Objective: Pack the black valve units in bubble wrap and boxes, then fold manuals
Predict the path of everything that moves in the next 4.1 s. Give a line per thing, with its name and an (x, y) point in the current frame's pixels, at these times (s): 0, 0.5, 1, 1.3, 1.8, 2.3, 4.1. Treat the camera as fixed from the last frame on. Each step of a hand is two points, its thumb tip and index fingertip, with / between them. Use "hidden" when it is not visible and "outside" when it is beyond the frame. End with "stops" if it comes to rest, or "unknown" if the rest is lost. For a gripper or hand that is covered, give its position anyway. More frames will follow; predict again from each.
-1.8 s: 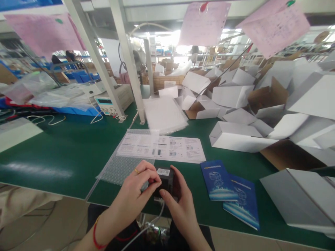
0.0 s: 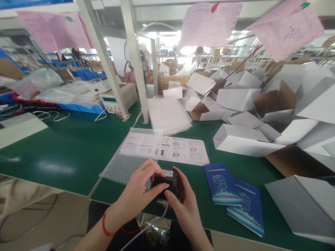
black valve unit with metal fitting and cable: (166, 185) (184, 191) (179, 193) (164, 192) (151, 193) (148, 200) (178, 195)
left hand: (162, 179)/(163, 181) (148, 176)/(150, 185) (151, 181)/(153, 186) (161, 205)/(163, 175) (146, 180)/(147, 172) (136, 184)/(144, 180) unknown
right hand: (166, 191)/(173, 169) (196, 180)/(178, 175) (191, 181)/(176, 175) (163, 205)/(165, 175) (168, 214)/(168, 206) (159, 207)/(165, 222) (189, 199)/(188, 186)

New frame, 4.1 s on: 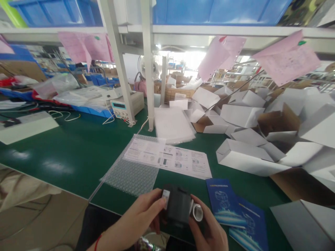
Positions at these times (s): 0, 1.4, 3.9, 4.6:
black valve unit with metal fitting and cable: (180, 207) (167, 203) (178, 199) (177, 201)
bubble wrap bag: (136, 165) (122, 186) (188, 203) (184, 202)
right hand: (191, 214)/(191, 199) (176, 213)/(177, 204) (183, 221)/(174, 215) (187, 206)/(184, 211)

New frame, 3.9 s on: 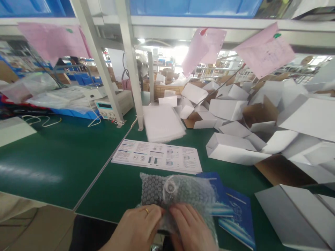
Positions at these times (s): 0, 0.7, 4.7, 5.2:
bubble wrap bag: (177, 202) (172, 201) (199, 200) (187, 201)
small white cardboard box: (234, 150) (234, 150) (159, 191) (157, 184)
left hand: (154, 218)/(164, 223) (152, 218)/(157, 192) (144, 220)/(148, 224) (154, 208)/(160, 214)
right hand: (174, 220)/(165, 214) (177, 204)/(174, 210) (204, 205)/(192, 197) unknown

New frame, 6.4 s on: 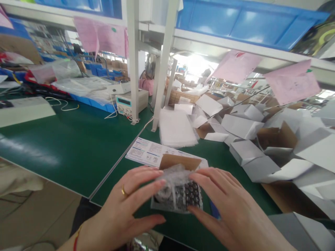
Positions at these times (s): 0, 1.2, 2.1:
small white cardboard box: (177, 188) (176, 188) (175, 200)
left hand: (160, 208)/(165, 184) (167, 203)/(171, 192) (166, 215)/(180, 200)
right hand: (191, 199)/(183, 182) (180, 182)/(177, 171) (181, 216)/(176, 201)

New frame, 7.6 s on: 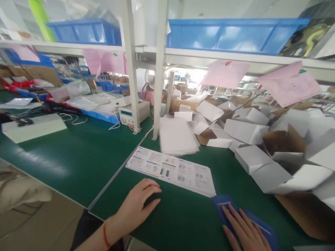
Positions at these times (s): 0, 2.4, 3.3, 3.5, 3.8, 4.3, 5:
folded blue manual: (229, 213) hidden (244, 212) stops
folded blue manual: (262, 231) hidden (276, 241) stops
long printed manual sheet with blue cover: (169, 170) (169, 170) (169, 172) (170, 172) (170, 172) (177, 219) (179, 220)
left hand: (157, 199)/(162, 196) (157, 177)/(155, 177) (149, 178)/(149, 178) (149, 177)/(149, 179) (149, 176)/(151, 180) (87, 224)/(86, 247) (115, 222)/(113, 225)
right hand: (225, 225)/(221, 207) (176, 185)/(173, 179) (171, 187)/(171, 173) (173, 186)/(171, 176) (174, 185)/(172, 173) (181, 243)/(171, 232) outside/(180, 245)

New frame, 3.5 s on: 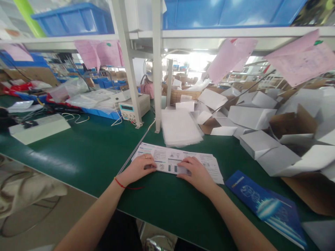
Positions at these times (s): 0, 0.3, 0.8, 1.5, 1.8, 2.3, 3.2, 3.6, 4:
long printed manual sheet with blue cover: (175, 162) (176, 162) (186, 204) (187, 205) (185, 205) (185, 204) (192, 205) stops
left hand: (156, 168)/(155, 170) (155, 167)/(157, 171) (102, 212)/(103, 232) (127, 209)/(125, 212) (135, 218)/(135, 231) (150, 208)/(158, 186) (164, 214)/(173, 206) stops
right hand: (179, 175)/(177, 166) (180, 174)/(177, 163) (191, 224)/(181, 216) (195, 233)/(189, 226) (183, 203)/(184, 187) (188, 214)/(179, 202) (185, 219)/(179, 204) stops

